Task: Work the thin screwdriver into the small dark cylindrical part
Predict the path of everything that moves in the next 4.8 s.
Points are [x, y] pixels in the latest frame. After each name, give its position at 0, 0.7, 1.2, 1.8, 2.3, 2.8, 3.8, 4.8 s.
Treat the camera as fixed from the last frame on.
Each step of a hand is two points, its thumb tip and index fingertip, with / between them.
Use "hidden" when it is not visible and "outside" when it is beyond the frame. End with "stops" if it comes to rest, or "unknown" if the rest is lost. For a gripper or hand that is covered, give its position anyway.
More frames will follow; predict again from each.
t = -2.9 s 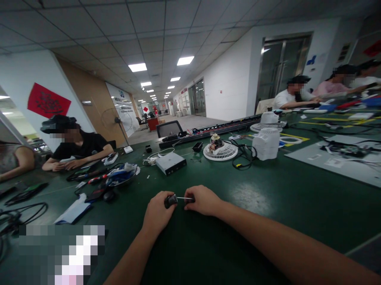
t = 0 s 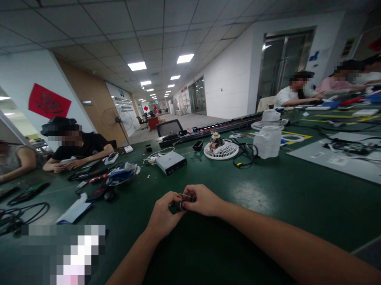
small dark cylindrical part: [176, 206] [172, 202] [175, 204] [176, 206] [176, 204] [171, 200] [178, 203] [176, 201]
thin screwdriver: [189, 197] [189, 194] [191, 196] [192, 196] [193, 195] [186, 198] [193, 187] [190, 194]
left hand: [184, 210]/[184, 204] [175, 204]/[174, 199] [178, 207]/[179, 202] [179, 209]/[182, 203] [179, 207]/[183, 197] [174, 202]/[173, 194] [183, 208]/[183, 197] [180, 206]/[181, 198]
right hand: [183, 206]/[184, 202] [192, 196]/[187, 194] [192, 199]/[187, 200] [194, 200]/[190, 199] [195, 196]/[194, 197] [185, 202]/[184, 198] [184, 202]/[185, 199] [186, 197]/[183, 193]

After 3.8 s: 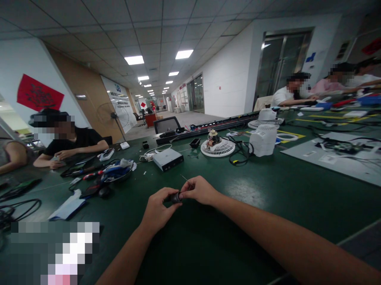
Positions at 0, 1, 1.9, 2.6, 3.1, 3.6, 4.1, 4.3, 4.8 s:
thin screwdriver: [189, 184] [186, 191] [187, 193] [187, 194] [187, 192] [186, 191] [188, 191] [189, 195] [188, 188]
left hand: [179, 204]/[179, 193] [176, 202]/[178, 194] [174, 202]/[174, 194] [173, 202]/[176, 194] [173, 202]/[177, 195] [174, 202]/[178, 195] [174, 202]/[178, 195] [173, 202]/[178, 194] [170, 199]/[173, 191]
right hand: [180, 198]/[182, 195] [182, 194]/[179, 190] [187, 195]/[181, 195] [188, 196]/[182, 196] [187, 194]/[182, 194] [187, 193]/[181, 193] [187, 194]/[182, 195] [188, 197]/[182, 198] [184, 194]/[186, 192]

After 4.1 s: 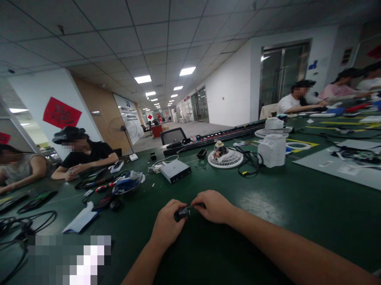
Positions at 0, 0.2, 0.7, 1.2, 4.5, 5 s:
right hand: [197, 208]/[191, 208] [197, 211]/[191, 212] [194, 208]/[195, 205] [196, 211]/[192, 208] [187, 211]/[187, 209] [186, 211]/[187, 208]

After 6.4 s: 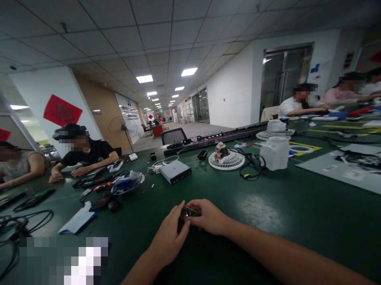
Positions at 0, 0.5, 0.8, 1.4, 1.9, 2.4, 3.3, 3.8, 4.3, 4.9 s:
small dark cylindrical part: [186, 215] [172, 212] [177, 218] [177, 218] [178, 217] [176, 215] [180, 220] stops
left hand: [189, 221]/[189, 203] [176, 217]/[177, 205] [182, 221]/[182, 210] [182, 222]/[183, 215] [181, 221]/[183, 214] [181, 218]/[181, 210] [189, 225]/[188, 214] [187, 224]/[187, 217] [182, 220]/[182, 213] [181, 221]/[184, 215]
right hand: [186, 222]/[183, 214] [197, 206]/[194, 208] [193, 211]/[189, 211] [195, 217]/[191, 217] [195, 213]/[197, 214] [190, 217]/[190, 212] [187, 219]/[187, 216] [188, 218]/[187, 212] [194, 212]/[188, 210] [196, 214]/[191, 213]

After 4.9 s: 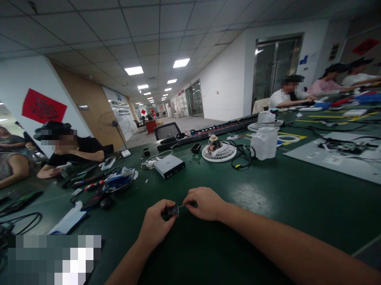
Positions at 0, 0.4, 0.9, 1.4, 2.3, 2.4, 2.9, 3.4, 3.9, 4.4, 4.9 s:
small dark cylindrical part: [170, 212] [171, 213] [171, 213] [170, 213] [172, 213] [172, 213] [172, 214] [175, 212] [178, 210] [172, 211] [173, 212]
thin screwdriver: [189, 204] [188, 203] [189, 205] [189, 204] [190, 207] [190, 204] [189, 203] [190, 196] [185, 205] [188, 200] [188, 200]
right hand: [189, 206]/[184, 205] [188, 206]/[184, 206] [190, 209]/[186, 208] [189, 207]/[185, 207] [190, 208]/[185, 209] [190, 207]/[184, 208] [190, 207]/[187, 208] [187, 201]/[184, 194] [184, 213]/[184, 211] [185, 212]/[183, 205] [182, 210]/[178, 205]

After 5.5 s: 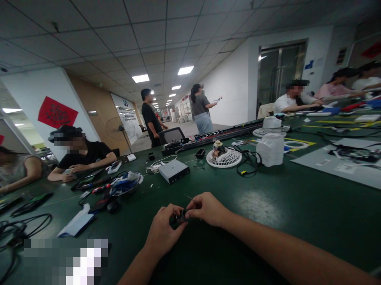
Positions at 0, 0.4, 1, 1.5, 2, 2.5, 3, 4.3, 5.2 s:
left hand: [184, 222]/[182, 218] [184, 224]/[183, 219] [185, 224]/[181, 222] [184, 225]/[180, 225] [179, 219]/[178, 218] [179, 221]/[178, 220] [180, 223]/[180, 221] [182, 223]/[181, 223] [184, 225]/[181, 225]
right hand: [187, 216]/[187, 214] [188, 213]/[188, 217] [189, 214]/[188, 213] [189, 219]/[191, 216] [198, 207]/[193, 205] [197, 207]/[192, 208] [198, 209]/[193, 211] [190, 217]/[188, 217] [190, 218]/[188, 218]

